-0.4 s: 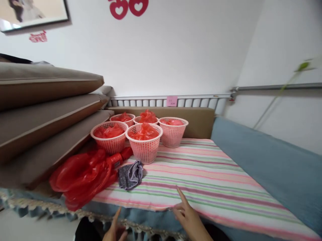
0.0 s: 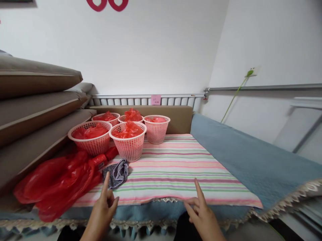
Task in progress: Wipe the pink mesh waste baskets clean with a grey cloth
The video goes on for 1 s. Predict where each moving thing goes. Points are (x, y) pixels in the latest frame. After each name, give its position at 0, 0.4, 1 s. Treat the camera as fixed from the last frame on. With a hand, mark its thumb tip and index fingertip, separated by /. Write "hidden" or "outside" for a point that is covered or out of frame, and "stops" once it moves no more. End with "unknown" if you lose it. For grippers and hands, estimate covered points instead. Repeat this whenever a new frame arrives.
left hand: (117, 193)/(106, 175) (111, 185)/(98, 166) (111, 188)/(99, 167)
right hand: (185, 200)/(197, 181) (186, 186)/(197, 167) (183, 186)/(193, 167)

